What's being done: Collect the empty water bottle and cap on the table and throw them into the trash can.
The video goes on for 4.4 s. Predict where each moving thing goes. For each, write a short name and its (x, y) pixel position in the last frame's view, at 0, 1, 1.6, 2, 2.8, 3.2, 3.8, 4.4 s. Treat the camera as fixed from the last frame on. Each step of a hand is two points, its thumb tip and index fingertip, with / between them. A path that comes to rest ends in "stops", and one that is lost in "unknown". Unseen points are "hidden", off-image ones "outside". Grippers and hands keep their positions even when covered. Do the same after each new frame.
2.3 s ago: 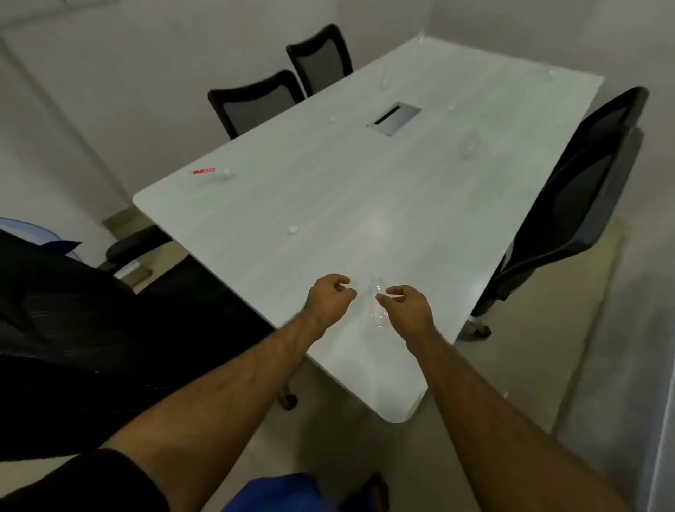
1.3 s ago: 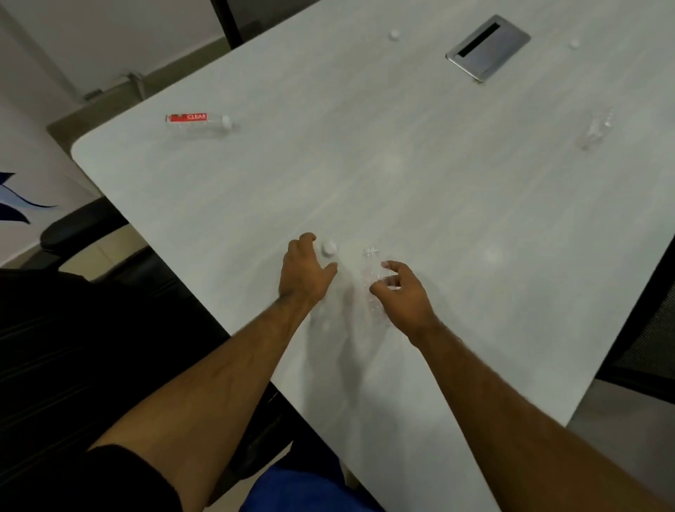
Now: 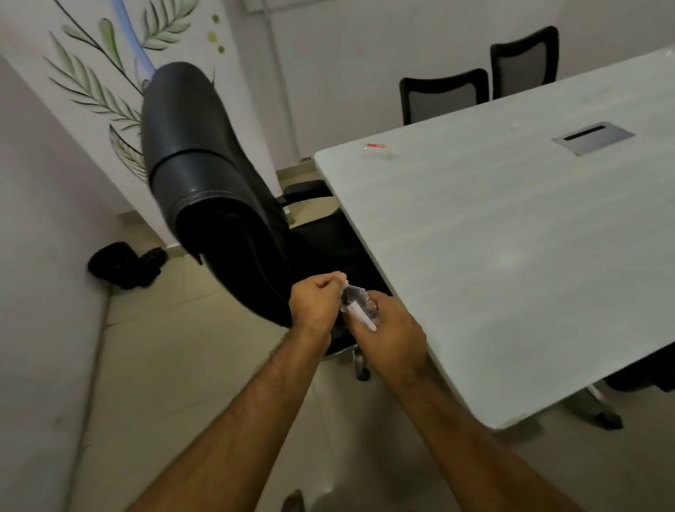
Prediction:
clear water bottle with red label: (361, 306) outside (91, 183) (173, 132) (301, 128) (338, 143) (265, 141) (124, 174)
white bottle cap: (344, 283) outside (88, 164) (181, 115) (318, 119) (354, 141) (274, 145) (110, 184)
clear water bottle with red label: (380, 150) (380, 150) (380, 150) (380, 150) (380, 150) (380, 149) (290, 140) (140, 182)
left hand: (334, 280)/(338, 277) outside (75, 175)/(80, 177) (165, 127)/(164, 129) (321, 121)/(329, 122) (371, 146)/(378, 148) (284, 134)/(291, 143) (127, 176)/(132, 189)
right hand: (341, 311)/(350, 304) outside (84, 173)/(93, 181) (170, 124)/(176, 132) (305, 119)/(310, 128) (341, 135)/(343, 148) (264, 139)/(267, 143) (118, 175)/(122, 177)

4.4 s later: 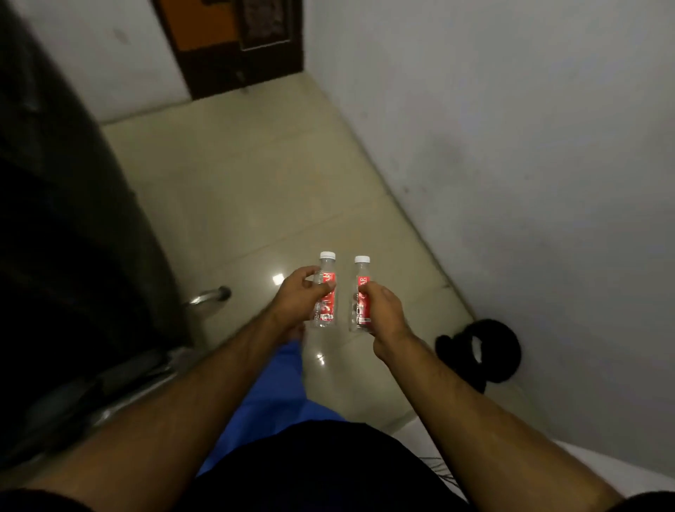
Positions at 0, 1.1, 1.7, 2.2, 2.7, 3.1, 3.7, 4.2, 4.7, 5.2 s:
clear water bottle with red label: (362, 296) (550, 353) (495, 356) hidden hidden hidden hidden hidden hidden hidden
white bottle cap: (362, 259) (575, 362) (508, 369) hidden hidden hidden hidden hidden hidden hidden
clear water bottle with red label: (326, 290) (556, 336) (502, 349) hidden hidden hidden hidden hidden hidden hidden
left hand: (341, 280)/(331, 270) (563, 342)/(570, 340) (510, 354)/(507, 350) (528, 352)/(524, 355) (524, 437)/(524, 441) outside unknown
right hand: (365, 286)/(360, 288) (556, 353)/(551, 356) (496, 356)/(492, 359) (528, 361)/(526, 364) (492, 447)/(498, 450) outside unknown

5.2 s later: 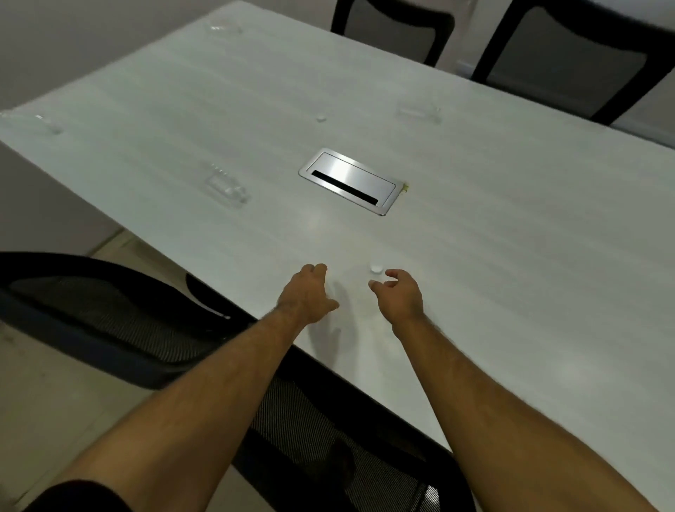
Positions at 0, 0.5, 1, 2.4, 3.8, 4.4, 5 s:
clear water bottle: (227, 186) (227, 186) (218, 172) (179, 218) outside outside (40, 105)
white bottle cap: (377, 268) (363, 266) (254, 218) (187, 214) outside outside (33, 85)
left hand: (337, 301)/(318, 264) (319, 290)/(310, 258) (209, 197)/(225, 181) (140, 227)/(160, 195) outside outside (13, 88)/(28, 86)
right hand: (371, 279)/(386, 273) (356, 267)/(360, 263) (254, 213)/(256, 214) (180, 215)/(181, 210) outside outside (22, 90)/(45, 115)

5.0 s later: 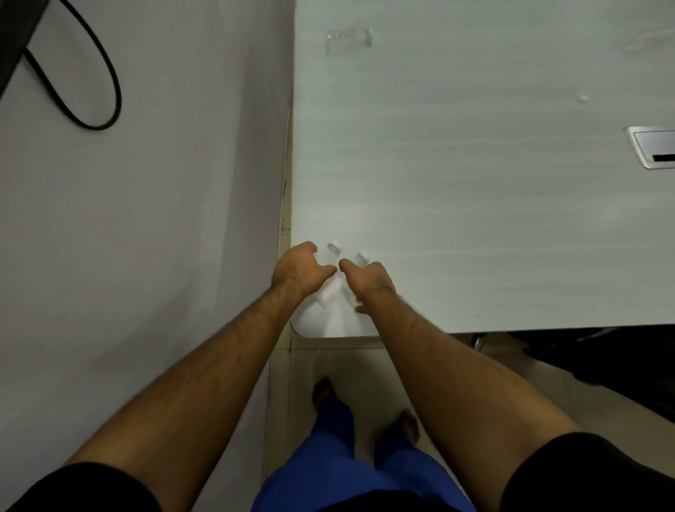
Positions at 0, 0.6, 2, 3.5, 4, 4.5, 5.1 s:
clear water bottle: (320, 266) (416, 297) outside outside outside outside hidden
white bottle cap: (334, 246) (435, 266) outside outside outside outside hidden
clear water bottle: (343, 283) (445, 317) outside outside outside outside hidden
left hand: (337, 265)/(315, 252) (451, 286)/(433, 289) outside outside outside outside outside
right hand: (342, 261)/(357, 273) (474, 291)/(471, 298) outside outside outside outside outside

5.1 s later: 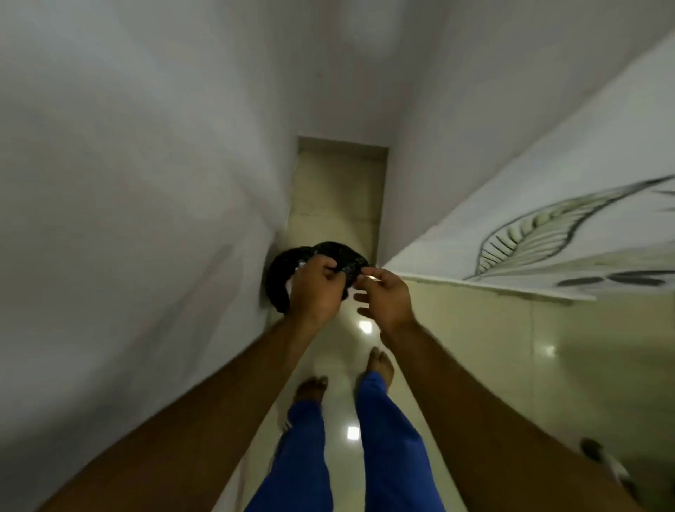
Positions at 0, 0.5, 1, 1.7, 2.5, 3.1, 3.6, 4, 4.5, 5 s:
left hand: (339, 270)/(336, 265) outside unknown
right hand: (363, 282)/(362, 275) outside unknown

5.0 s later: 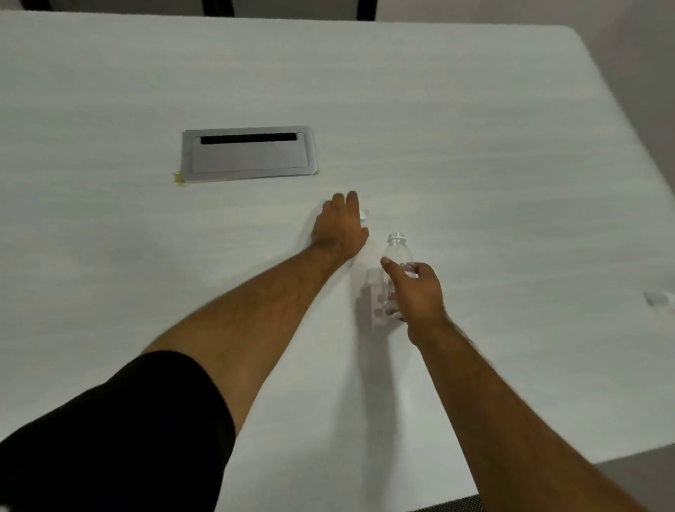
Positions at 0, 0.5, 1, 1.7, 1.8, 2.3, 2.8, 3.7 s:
clear water bottle with red label: (397, 277) (465, 330) outside outside outside outside outside hidden
white bottle cap: (363, 216) (414, 260) outside outside outside outside outside hidden
clear water bottle with red label: (660, 301) (660, 301) (660, 301) (660, 301) (660, 301) outside (649, 272) hidden
left hand: (363, 228)/(349, 196) (430, 267)/(423, 258) outside outside outside outside outside/(674, 273) unknown
right hand: (383, 257)/(395, 267) (458, 313)/(460, 321) outside outside outside outside outside unknown

